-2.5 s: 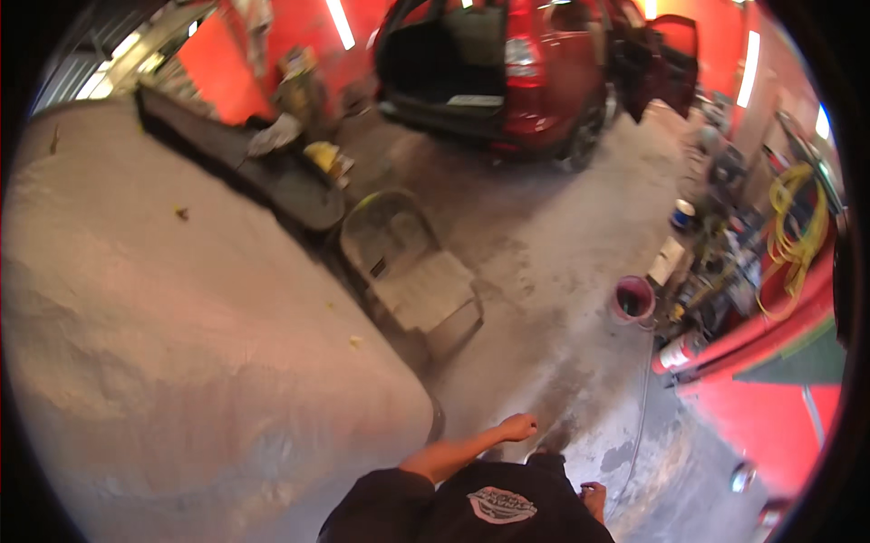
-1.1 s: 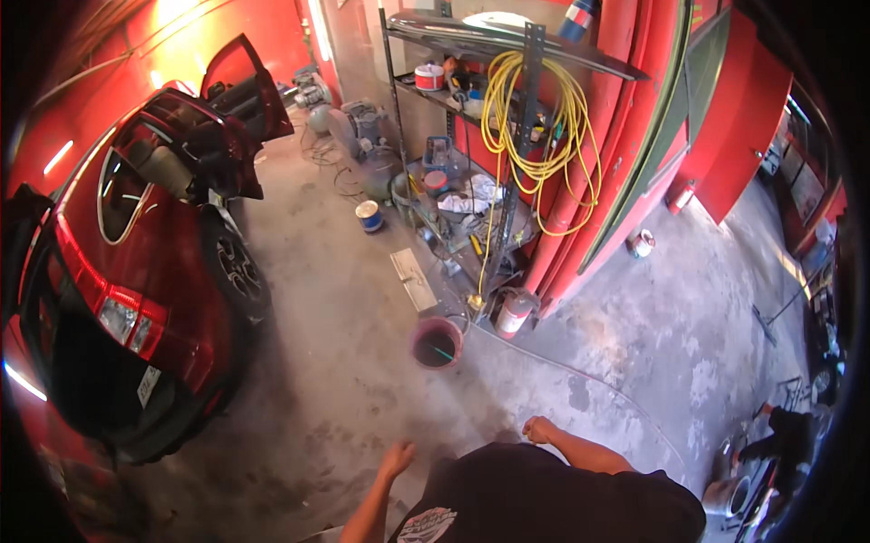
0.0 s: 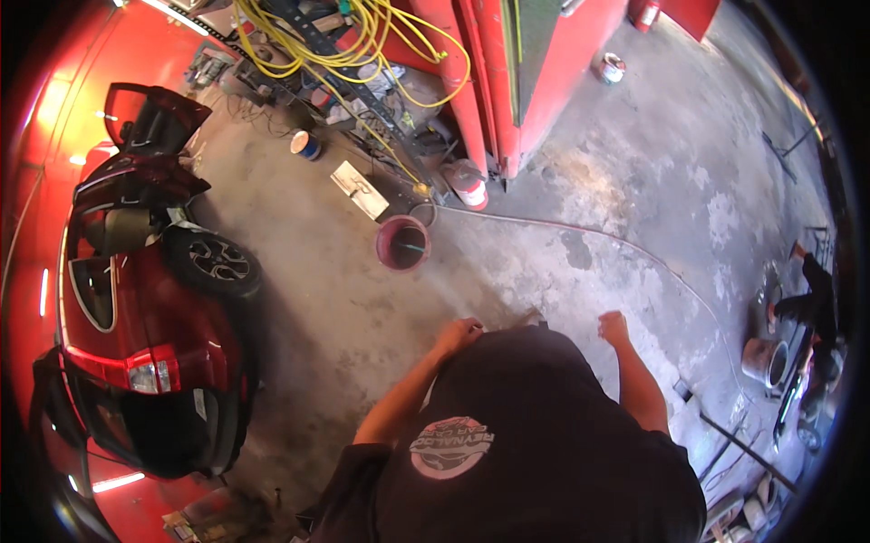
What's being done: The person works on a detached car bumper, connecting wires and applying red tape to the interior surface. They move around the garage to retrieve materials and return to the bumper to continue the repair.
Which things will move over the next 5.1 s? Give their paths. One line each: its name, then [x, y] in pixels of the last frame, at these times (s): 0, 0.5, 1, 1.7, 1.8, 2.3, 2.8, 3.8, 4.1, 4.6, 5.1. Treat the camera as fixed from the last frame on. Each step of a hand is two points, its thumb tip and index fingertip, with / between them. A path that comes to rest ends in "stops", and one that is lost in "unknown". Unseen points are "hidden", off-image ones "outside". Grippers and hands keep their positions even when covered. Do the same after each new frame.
left hand: [471, 334]/[470, 330] [457, 324]/[457, 320] [440, 327]/[441, 323] [461, 330]/[463, 323] [457, 342]/[460, 333] [393, 387]/[393, 381] [351, 410]/[352, 405] [272, 484]/[274, 479] [256, 502]/[258, 498] [255, 520]/[257, 517] [259, 531]/[260, 529]
right hand: [591, 319]/[589, 323] [555, 310]/[557, 312] [515, 283]/[524, 284] [540, 259]/[543, 260] [529, 262]/[532, 263] [431, 294]/[437, 295] [332, 342]/[341, 342] [276, 423]/[277, 419] [248, 447]/[251, 443] [232, 474]/[235, 472] [236, 471]/[237, 469]

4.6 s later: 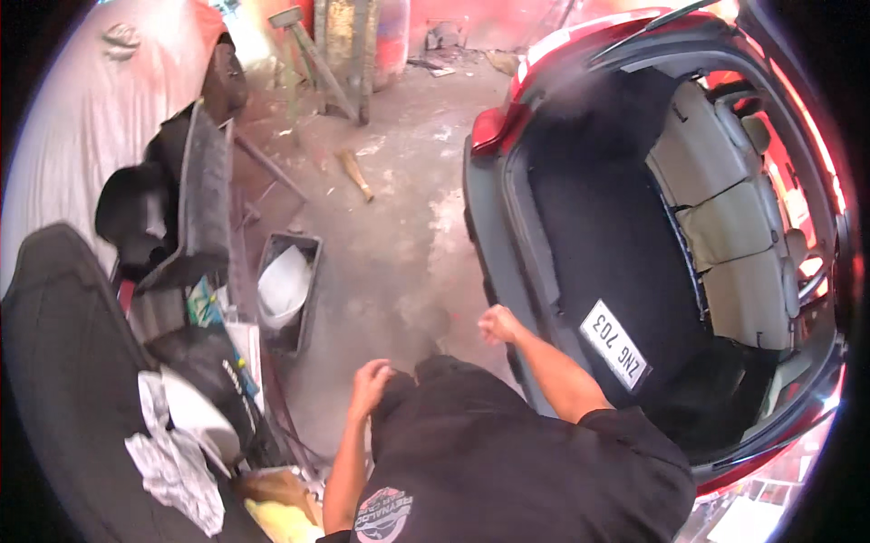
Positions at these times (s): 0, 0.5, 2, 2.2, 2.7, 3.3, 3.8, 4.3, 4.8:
left hand: [390, 369]/[392, 362] [340, 245]/[344, 246] [362, 125]/[363, 129] [357, 139]/[357, 143] [376, 138]/[378, 140] [391, 141]/[395, 147] [391, 143]/[395, 148] [364, 149]/[368, 154] [347, 141]/[347, 145]
right hand: [486, 318]/[486, 327] [479, 296]/[482, 302] [451, 187]/[446, 190] [455, 177]/[451, 181] [447, 173]/[442, 175] [448, 171]/[444, 173] [446, 188]/[438, 188] [413, 189]/[409, 192] [404, 173]/[402, 174]

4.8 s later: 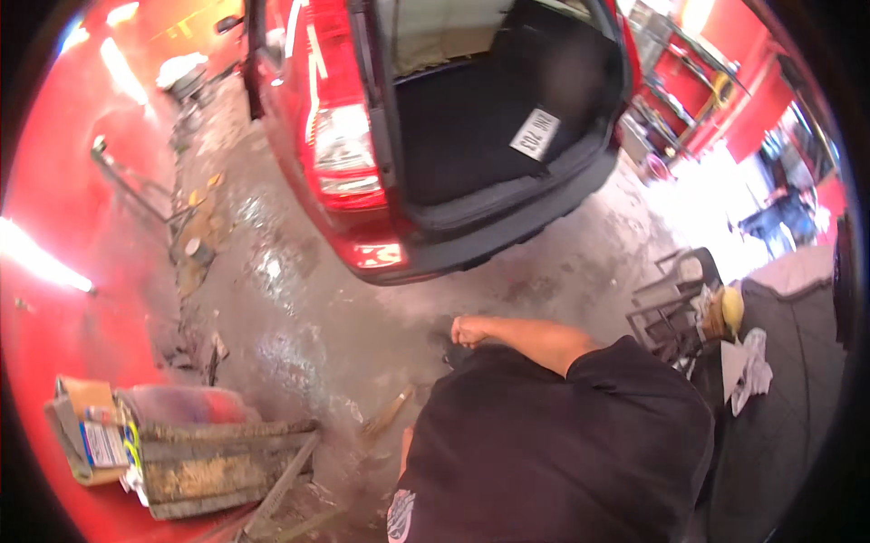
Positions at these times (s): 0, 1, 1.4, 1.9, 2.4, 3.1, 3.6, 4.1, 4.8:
left hand: [417, 424]/[416, 424] [442, 401]/[442, 400] [449, 430]/[447, 427] [423, 421]/[423, 419] [433, 419]/[433, 420] [435, 418]/[433, 419] [436, 420]/[434, 422] [439, 421]/[437, 424] [429, 388]/[428, 389]
right hand: [460, 342]/[457, 344] [507, 307]/[507, 309] [432, 315]/[439, 314] [477, 315]/[480, 314] [459, 323]/[455, 322] [467, 323]/[462, 324] [471, 323]/[466, 326] [487, 326]/[482, 328] [517, 312]/[514, 311]

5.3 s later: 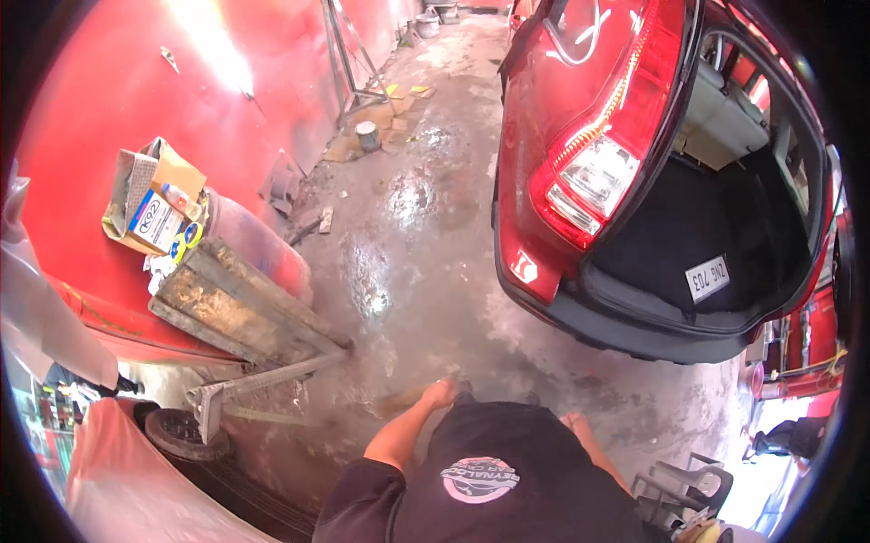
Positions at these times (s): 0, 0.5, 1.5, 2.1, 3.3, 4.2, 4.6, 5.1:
left hand: [454, 391]/[453, 386] [442, 393]/[441, 391] [445, 393]/[445, 390] [466, 383]/[460, 382] [630, 371]/[623, 369] [731, 377]/[727, 378] [745, 383]/[741, 383] [770, 387]/[767, 386]
right hand: [562, 419]/[566, 421] [554, 415]/[552, 413] [556, 419]/[554, 416] [561, 431]/[561, 434] [662, 463]/[656, 463] [721, 457]/[720, 456] [724, 458]/[722, 459] [748, 448]/[745, 450]

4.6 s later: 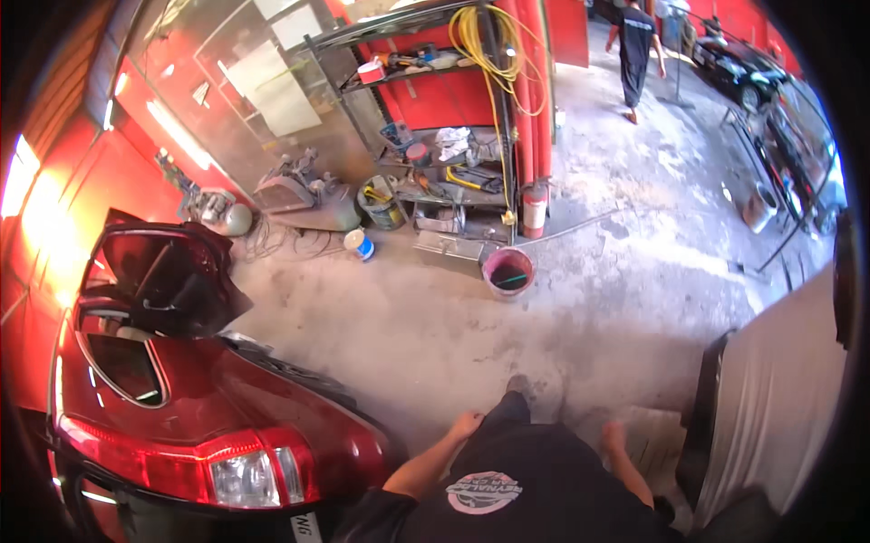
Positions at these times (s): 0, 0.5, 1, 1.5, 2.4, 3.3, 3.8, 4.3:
left hand: [482, 421]/[482, 420] [511, 322]/[510, 324] [540, 313]/[537, 317] [558, 269]/[557, 274] [578, 235]/[574, 240] [662, 220]/[663, 226] [682, 189]/[682, 196] [714, 179]/[716, 187]
right hand: [603, 430]/[603, 433] [609, 373]/[611, 377] [644, 295]/[644, 298] [627, 271]/[631, 276] [634, 268]/[632, 268] [681, 276]/[677, 279] [707, 241]/[705, 243] [718, 256]/[714, 258]

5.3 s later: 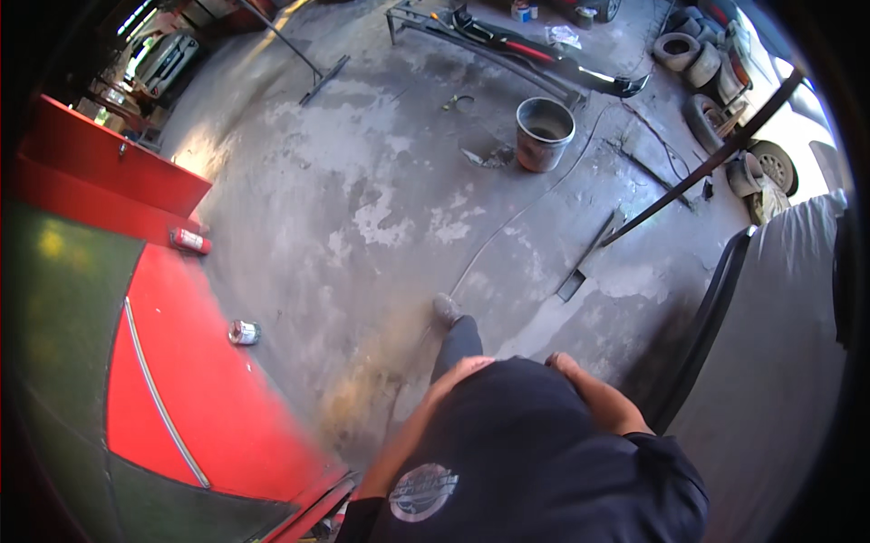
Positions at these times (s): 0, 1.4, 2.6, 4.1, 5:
black car bumper with red reflector: [541, 54] [541, 54] [541, 54] [511, 74] [516, 79]
left hand: [486, 366]/[493, 364] [369, 173]/[372, 176] [344, 111]/[346, 112] [376, 70]/[375, 72] [377, 69]/[375, 71]
right hand: [540, 370]/[541, 367] [419, 130]/[423, 135] [434, 94]/[442, 94] [465, 33]/[466, 31] [474, 31]/[479, 33]

